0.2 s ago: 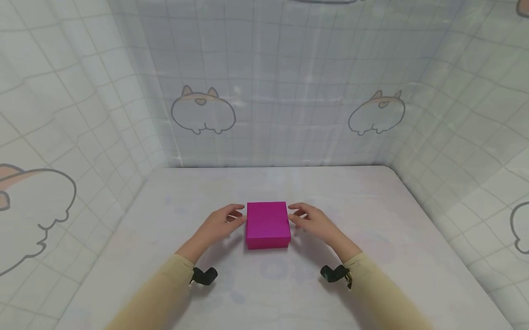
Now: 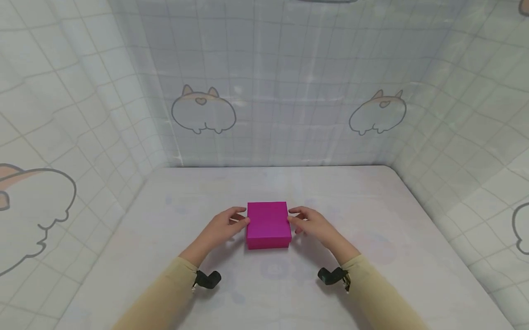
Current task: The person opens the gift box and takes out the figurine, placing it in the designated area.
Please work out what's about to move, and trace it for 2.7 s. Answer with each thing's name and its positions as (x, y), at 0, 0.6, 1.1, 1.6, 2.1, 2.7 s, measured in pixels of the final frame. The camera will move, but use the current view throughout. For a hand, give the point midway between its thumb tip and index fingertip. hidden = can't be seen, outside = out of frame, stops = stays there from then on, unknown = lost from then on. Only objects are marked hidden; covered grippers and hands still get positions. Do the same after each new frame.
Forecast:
magenta gift box lid: (269, 221) (268, 220) (269, 220) (268, 216) (267, 215) (246, 206)
left hand: (240, 217) (242, 219) (243, 218) (242, 215) (239, 214) (219, 208)
right hand: (281, 217) (280, 221) (280, 219) (280, 215) (279, 212) (261, 206)

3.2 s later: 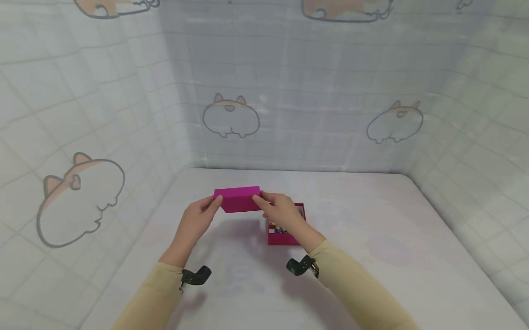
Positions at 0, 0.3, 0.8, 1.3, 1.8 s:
magenta gift box lid: hidden (225, 203) (218, 211) (215, 220) (217, 221)

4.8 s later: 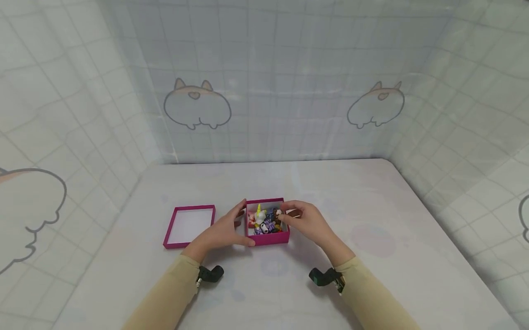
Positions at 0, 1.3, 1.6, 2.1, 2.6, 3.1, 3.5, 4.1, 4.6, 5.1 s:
purple and black Kuromi figurine: (264, 228) (264, 226) (264, 227) (264, 226) (264, 224) (266, 221) (269, 216) (306, 206) (311, 223) (312, 223)
right hand: (272, 214) (261, 227) (260, 227) (258, 226) (258, 224) (259, 217) (264, 210) (302, 200) (307, 216) (303, 225)

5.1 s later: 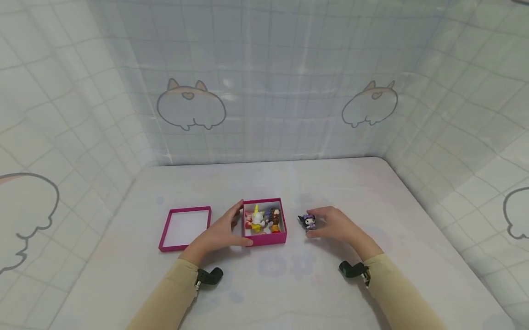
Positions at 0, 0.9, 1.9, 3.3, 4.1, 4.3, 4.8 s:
purple and black Kuromi figurine: (309, 223) (332, 199) (345, 193) stops
right hand: (300, 225) (323, 201) (338, 193) (341, 195) (342, 194) (343, 192) (337, 187)

